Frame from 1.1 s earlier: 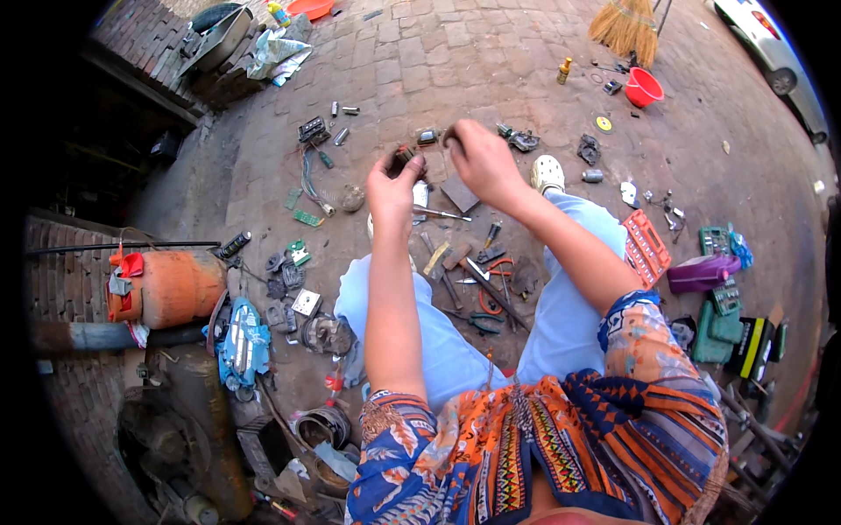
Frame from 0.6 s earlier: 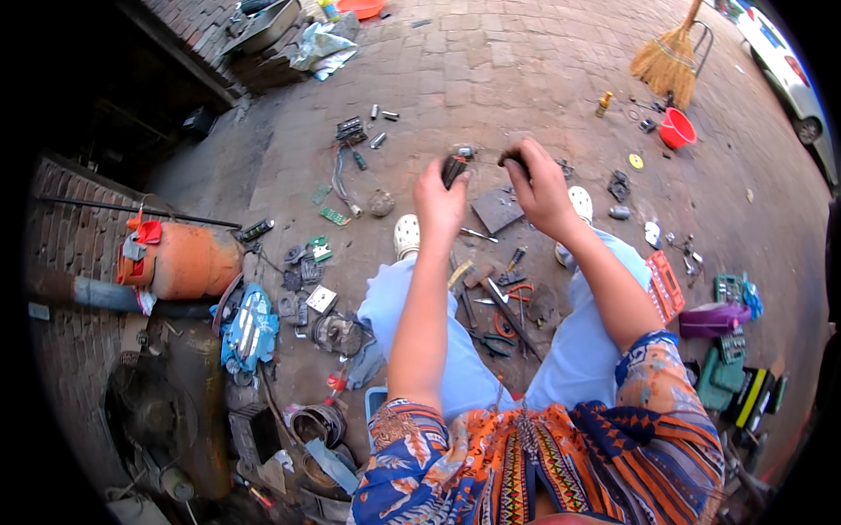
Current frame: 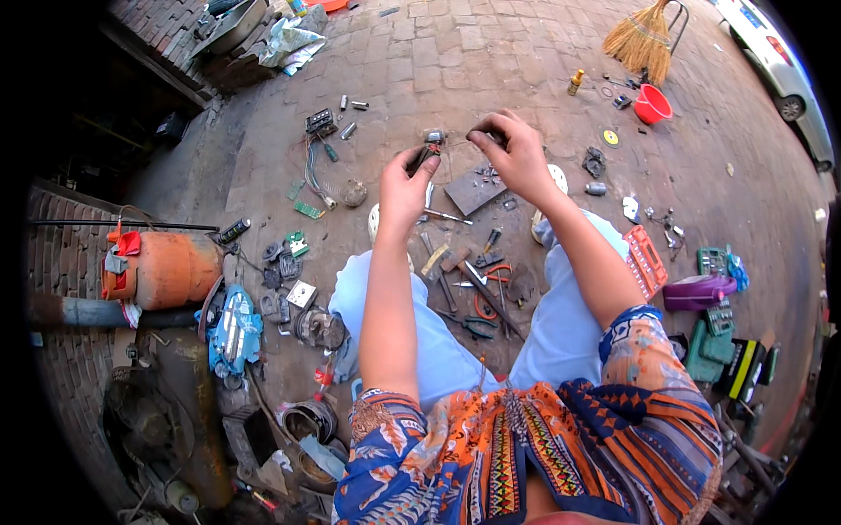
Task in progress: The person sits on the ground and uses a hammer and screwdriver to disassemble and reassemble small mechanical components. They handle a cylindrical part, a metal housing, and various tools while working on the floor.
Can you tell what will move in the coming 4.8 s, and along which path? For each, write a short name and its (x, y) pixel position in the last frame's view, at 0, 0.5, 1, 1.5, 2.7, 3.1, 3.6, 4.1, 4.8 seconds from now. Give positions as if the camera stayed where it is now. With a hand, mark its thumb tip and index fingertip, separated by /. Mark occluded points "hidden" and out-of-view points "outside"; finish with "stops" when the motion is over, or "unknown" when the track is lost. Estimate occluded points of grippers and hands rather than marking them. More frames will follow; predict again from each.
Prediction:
motor armature with copper windings and shaft: (422, 157) (412, 144) (402, 147) (403, 170) (442, 191) (444, 183) (441, 185) (432, 181) (433, 189)
left hand: (435, 156)/(432, 148) (422, 138)/(418, 134) (407, 140)/(408, 134) (395, 162)/(407, 144) (431, 186)/(451, 173) (442, 184)/(449, 168) (435, 174)/(448, 167) (427, 167)/(439, 163) (429, 185)/(437, 169)
right hand: (476, 139)/(480, 136) (459, 143)/(470, 140) (448, 145)/(458, 143) (457, 169)/(458, 162) (473, 197)/(459, 205) (478, 193)/(464, 193) (461, 195)/(459, 186) (457, 188)/(451, 180) (472, 199)/(458, 194)

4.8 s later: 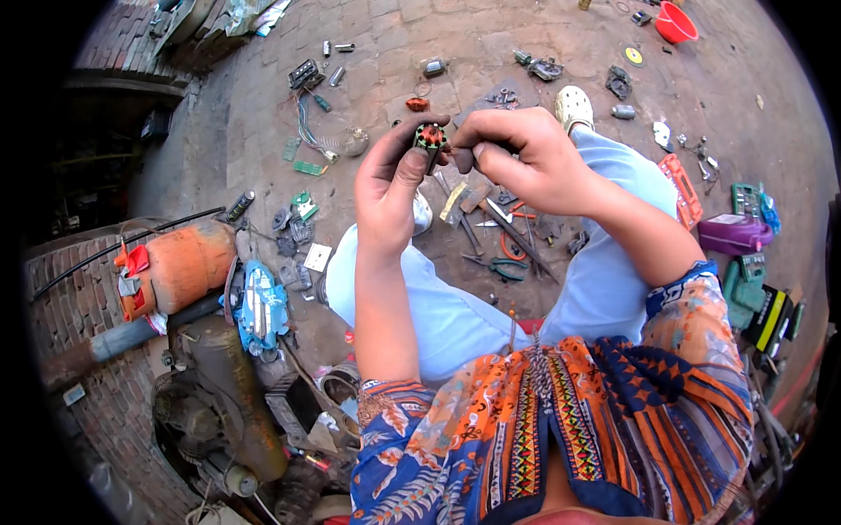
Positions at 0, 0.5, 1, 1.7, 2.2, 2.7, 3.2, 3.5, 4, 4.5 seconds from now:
left hand: (421, 145)/(430, 118) (418, 149)/(438, 129) (415, 139)/(438, 134) (409, 140)/(434, 134) (409, 139)/(433, 134) (410, 137)/(437, 134) (407, 136)/(440, 134) (395, 140)/(426, 132) stops
right hand: (482, 154)/(463, 149) (483, 142)/(462, 158) (473, 123)/(460, 115) (461, 128)/(461, 115) (461, 130)/(459, 115) (461, 131)/(458, 116) (459, 129)/(459, 113) (454, 139)/(451, 109) (454, 159)/(443, 127) (448, 172)/(435, 133)

